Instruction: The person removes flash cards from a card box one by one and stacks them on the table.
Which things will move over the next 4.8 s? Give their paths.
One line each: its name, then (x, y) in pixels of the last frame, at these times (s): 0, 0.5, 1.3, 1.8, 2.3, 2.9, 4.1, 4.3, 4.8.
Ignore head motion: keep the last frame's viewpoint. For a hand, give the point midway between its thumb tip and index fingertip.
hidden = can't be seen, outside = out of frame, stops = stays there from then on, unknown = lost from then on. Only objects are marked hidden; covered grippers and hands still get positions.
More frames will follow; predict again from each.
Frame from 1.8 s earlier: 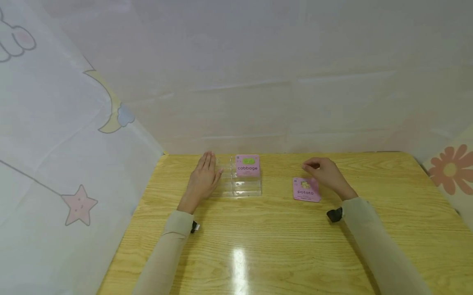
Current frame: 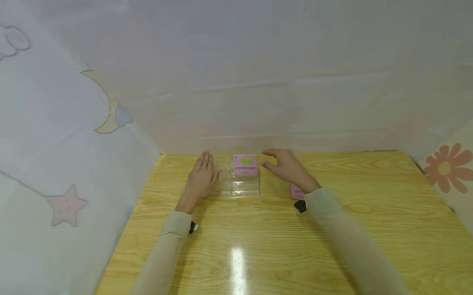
pink cabbage flash card: (245, 166) (245, 166) (245, 166) (243, 166) (243, 166) (244, 167) (248, 160) (252, 157) (259, 160)
right hand: (267, 159) (260, 159) (251, 159) (247, 160) (247, 161) (247, 162) (254, 154) (258, 151) (270, 153)

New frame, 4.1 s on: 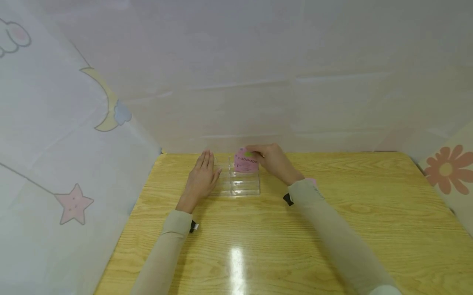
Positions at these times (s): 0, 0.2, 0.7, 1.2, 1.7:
pink cabbage flash card: (248, 158) (251, 156) (259, 159) (266, 165) (276, 172)
right hand: (254, 152) (258, 150) (270, 152) (277, 156) (287, 163)

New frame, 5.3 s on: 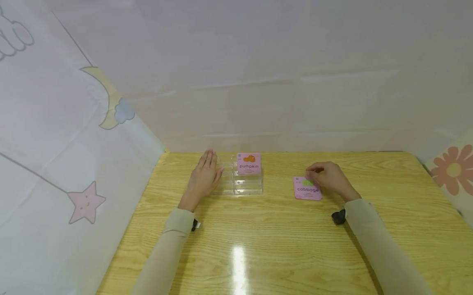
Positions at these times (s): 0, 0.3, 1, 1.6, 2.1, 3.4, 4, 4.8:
right hand: (312, 173) (309, 171) (301, 166) (293, 162) (283, 158) (257, 159) (250, 159) (249, 160)

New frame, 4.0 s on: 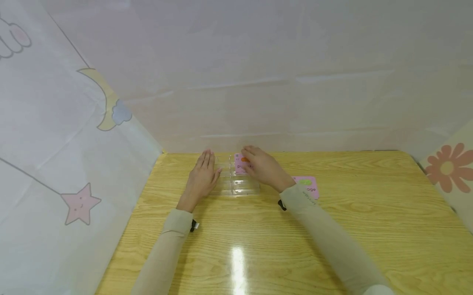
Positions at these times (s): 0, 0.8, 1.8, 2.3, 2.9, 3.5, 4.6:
pink pumpkin flash card: (243, 164) (244, 164) (246, 161) (247, 159) (251, 154) (263, 159) (280, 174)
right hand: (248, 159) (247, 161) (249, 154) (254, 151) (262, 148) (274, 151) (290, 165)

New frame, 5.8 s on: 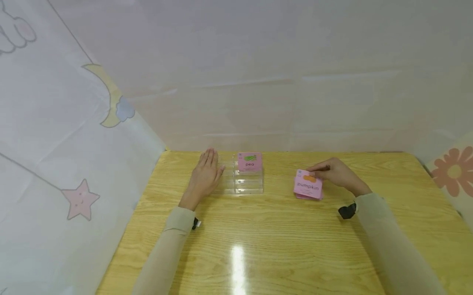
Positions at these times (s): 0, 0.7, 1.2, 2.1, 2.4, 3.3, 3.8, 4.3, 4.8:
right hand: (315, 173) (313, 177) (312, 176) (312, 176) (311, 175) (307, 170) (301, 167) (294, 162) (288, 158)

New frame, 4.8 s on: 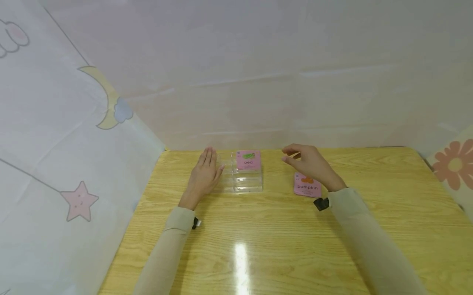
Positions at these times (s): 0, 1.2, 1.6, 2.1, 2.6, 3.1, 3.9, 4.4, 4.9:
pink pea flash card: (248, 160) (248, 160) (248, 160) (245, 160) (244, 161) (246, 160) (248, 160) (251, 157) (266, 159)
right hand: (287, 156) (263, 154) (255, 156) (249, 156) (248, 157) (249, 156) (251, 156) (257, 152) (273, 152)

